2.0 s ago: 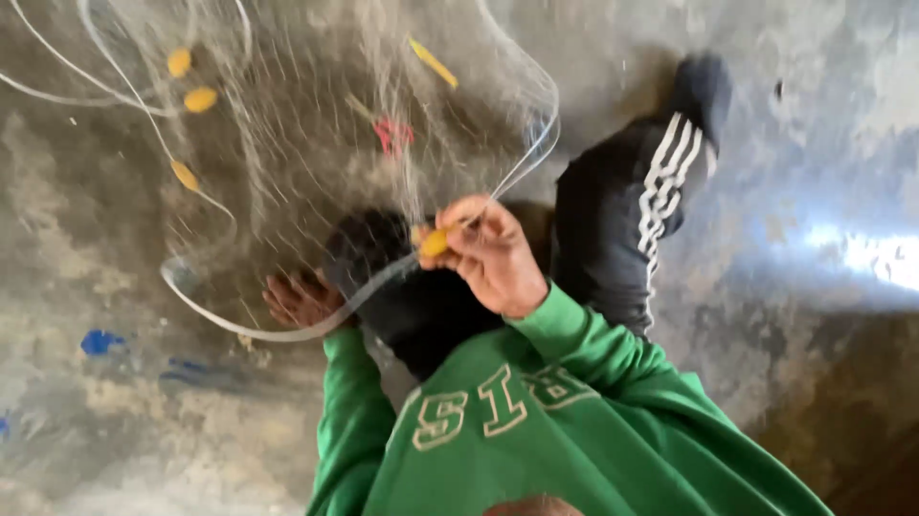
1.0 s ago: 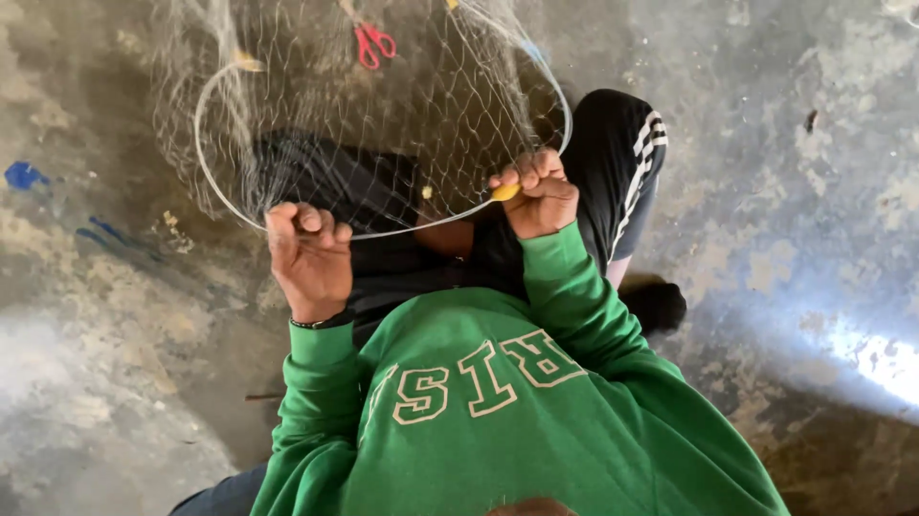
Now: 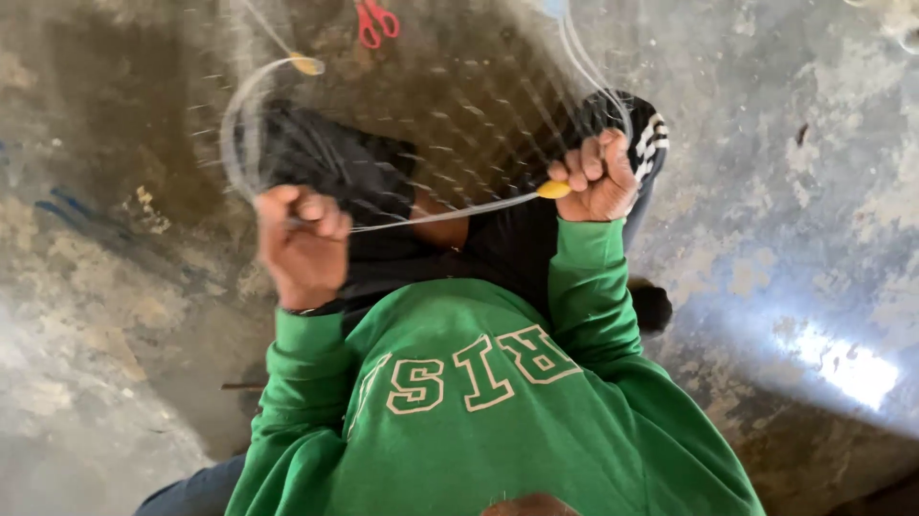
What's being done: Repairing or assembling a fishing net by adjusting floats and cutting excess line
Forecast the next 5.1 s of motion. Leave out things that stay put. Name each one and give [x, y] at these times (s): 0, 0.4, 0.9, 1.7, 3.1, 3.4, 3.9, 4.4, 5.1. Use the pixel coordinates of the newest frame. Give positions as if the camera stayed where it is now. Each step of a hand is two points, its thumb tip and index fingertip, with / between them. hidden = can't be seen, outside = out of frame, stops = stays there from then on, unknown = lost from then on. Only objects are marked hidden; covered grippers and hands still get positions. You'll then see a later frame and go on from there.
fishing net with white line and yellow floats: [409, 136] [383, 129] [365, 127] [379, 121] [360, 131] [351, 133] [399, 58] [416, 94] [367, 119]
left hand: [266, 205]/[287, 194] [158, 212]/[184, 203] [131, 252]/[155, 250] [391, 225]/[402, 199] [117, 246]/[144, 239] [115, 247]/[139, 239] [227, 233]/[257, 231] [419, 196]/[407, 180] [91, 261]/[124, 259]
right hand: [618, 143]/[608, 141] [585, 150]/[574, 150] [602, 148]/[603, 141] [424, 203]/[437, 191] [667, 104]/[648, 110] [666, 105]/[645, 113] [614, 131]/[586, 125] [492, 154]/[475, 154] [659, 105]/[655, 101]

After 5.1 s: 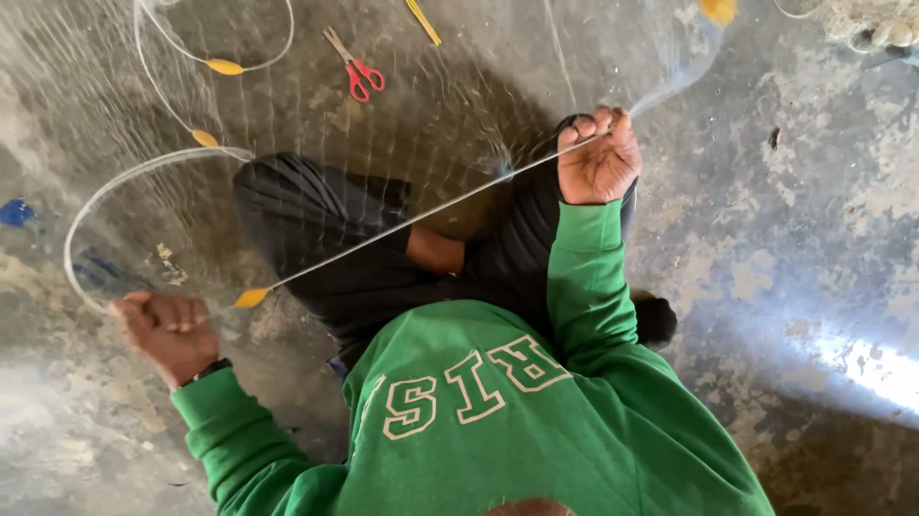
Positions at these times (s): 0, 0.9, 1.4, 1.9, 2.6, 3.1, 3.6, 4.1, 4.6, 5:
fishing net with white line and yellow floats: [359, 158] [376, 95] [393, 113] [359, 155] [354, 137] [364, 88] [356, 114] [322, 143] [300, 145] [317, 115]
left hand: [119, 306]/[148, 302] [311, 246]/[321, 249] [324, 159]/[341, 149] [276, 245]/[286, 234] [196, 268]/[194, 257] [317, 258]/[330, 257] [278, 286]/[300, 229] [128, 300]/[144, 286] [128, 302]/[142, 286] [274, 263]/[284, 257]
right hand: [621, 121]/[616, 118] [595, 143]/[584, 135] [535, 171]/[527, 166] [508, 211]/[494, 181] [575, 134]/[564, 141] [422, 200]/[422, 198] [471, 167]/[467, 166] [558, 115]/[556, 117] [548, 124]/[549, 125] [447, 177]/[449, 180]

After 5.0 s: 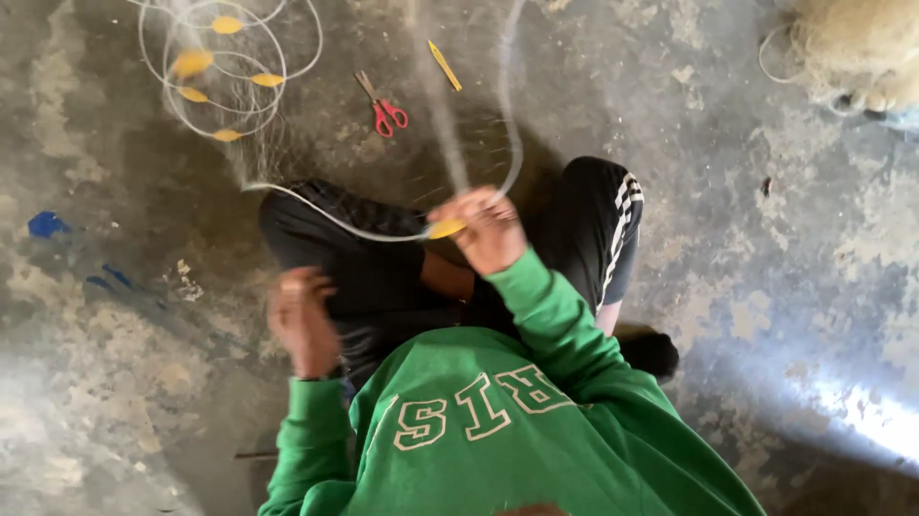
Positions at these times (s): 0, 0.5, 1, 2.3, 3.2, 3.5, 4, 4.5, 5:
fishing net with white line and yellow floats: [352, 143] [358, 161] [367, 169] [391, 148] [391, 159] [400, 165] [407, 133] [405, 145] [374, 179]
left hand: [295, 279]/[305, 274] [342, 266]/[360, 251] [186, 300]/[205, 283] [409, 265]/[418, 265] [231, 304]/[262, 290] [9, 450]/[59, 444] [332, 289]/[346, 287] [354, 261]/[379, 253] [253, 285]/[256, 266]
right hand: [467, 205]/[468, 207] [454, 205]/[440, 210] [625, 142]/[608, 142] [457, 218]/[448, 220] [586, 145]/[569, 150] [612, 144]/[603, 145] [488, 194]/[478, 196] [461, 237]/[441, 241] [545, 157]/[532, 158]

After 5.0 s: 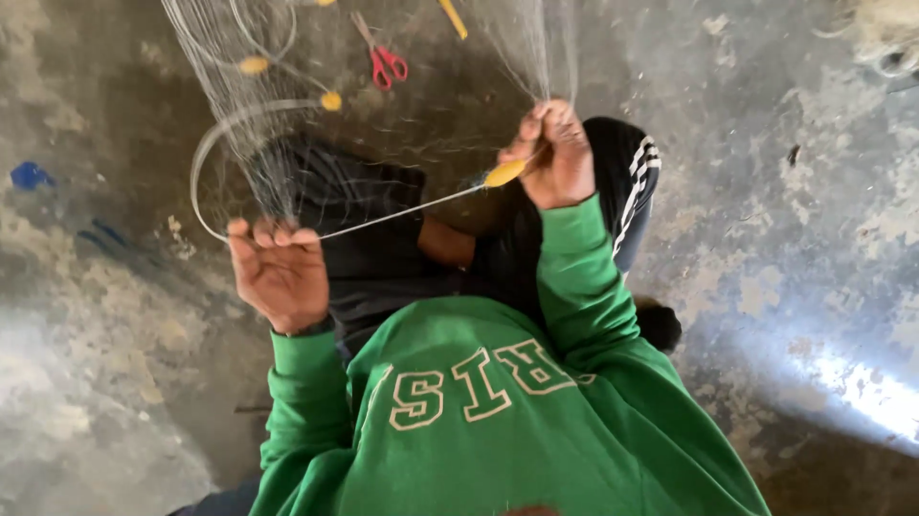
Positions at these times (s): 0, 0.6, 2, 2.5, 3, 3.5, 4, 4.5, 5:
fishing net with white line and yellow floats: [366, 136] [383, 141] [419, 121] [370, 130] [375, 117] [452, 101] [405, 112] [364, 126] [369, 134]
left hand: [238, 249]/[240, 229] [191, 262]/[198, 252] [327, 229]/[352, 220] [194, 258]/[211, 246] [170, 232]/[201, 219] [434, 182]/[448, 168] [280, 193]/[302, 189] [129, 277]/[140, 263] [128, 266]/[144, 256]
right hand: [556, 116]/[541, 117] [613, 117]/[597, 111] [503, 175]/[485, 176] [563, 130]/[547, 135] [558, 136]/[540, 129] [460, 201]/[460, 172] [544, 147]/[545, 142] [627, 135]/[627, 124] [633, 127]/[632, 123]

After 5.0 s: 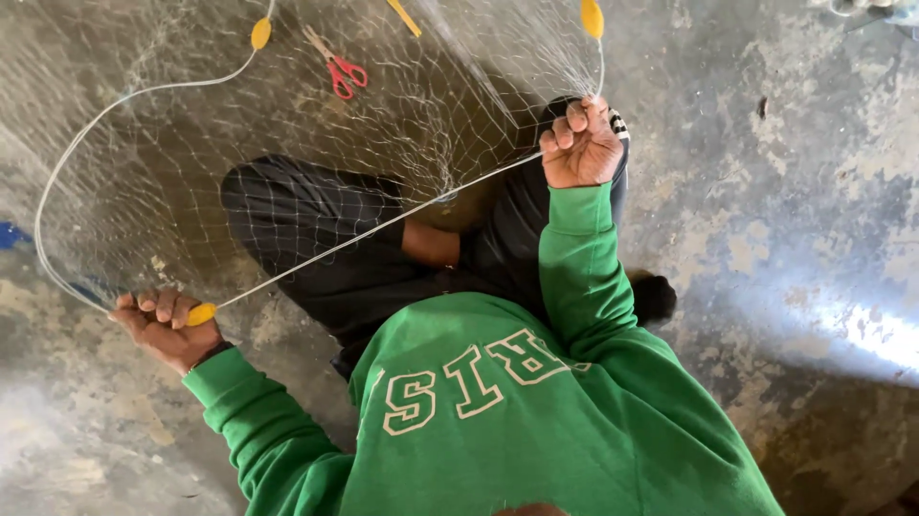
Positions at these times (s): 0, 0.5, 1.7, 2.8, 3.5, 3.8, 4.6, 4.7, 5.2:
fishing net with white line and yellow floats: [330, 151] [317, 149] [327, 145] [339, 138] [396, 110] [366, 123] [360, 131] [358, 132] [335, 158]
left hand: [112, 314]/[127, 302] [102, 314]/[116, 303] [309, 270]/[291, 257] [123, 304]/[146, 290] [391, 228]/[423, 221] [339, 226]/[366, 216] [331, 234]/[375, 215] [388, 222]/[418, 207] [408, 266]/[408, 256]
right hand: [591, 108]/[589, 104] [592, 115]/[592, 109] [488, 127]/[483, 126] [607, 99]/[595, 98] [483, 153]/[464, 157] [463, 155]/[449, 162] [462, 157]/[471, 158] [450, 167]/[462, 168] [479, 145]/[470, 143]

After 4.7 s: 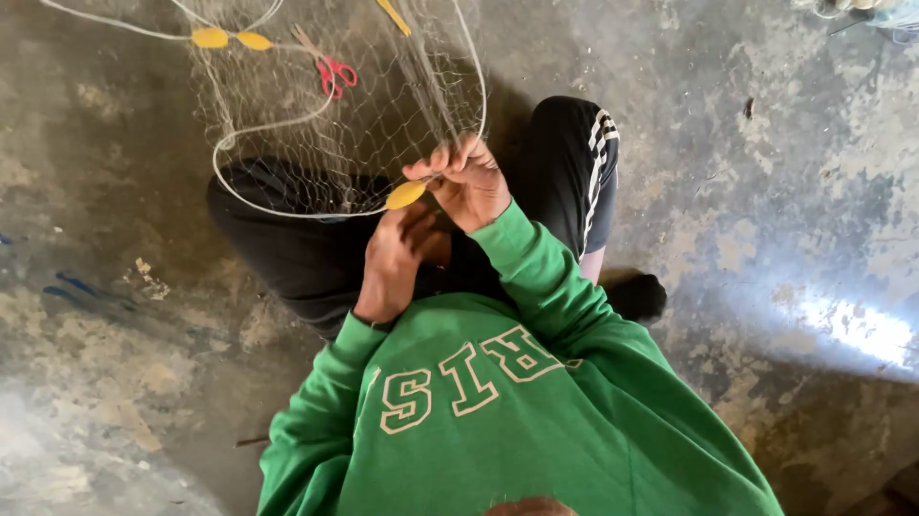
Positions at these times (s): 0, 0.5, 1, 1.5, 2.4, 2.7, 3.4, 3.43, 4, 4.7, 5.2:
fishing net with white line and yellow floats: [352, 129] [329, 155] [315, 153] [317, 143] [381, 135] [355, 134] [351, 148] [351, 149] [345, 158] [372, 167] [389, 129]
left hand: [382, 220]/[413, 205] [403, 264]/[403, 254] [184, 325]/[181, 318] [161, 310]/[160, 306] [355, 241]/[372, 238] [347, 247]/[387, 244] [222, 272]/[252, 257] [213, 274]/[244, 256] [137, 331]/[144, 313] [93, 359]/[99, 342] [388, 258]/[409, 249]
right hand: [446, 164]/[457, 165] [474, 142]/[465, 140] [551, 72]/[545, 69] [554, 93]/[555, 84] [463, 193]/[466, 200] [452, 183]/[421, 188] [706, 79]/[680, 7] [712, 75]/[691, 12] [614, 84]/[607, 84] [664, 110]/[669, 102] [434, 228]/[446, 220]

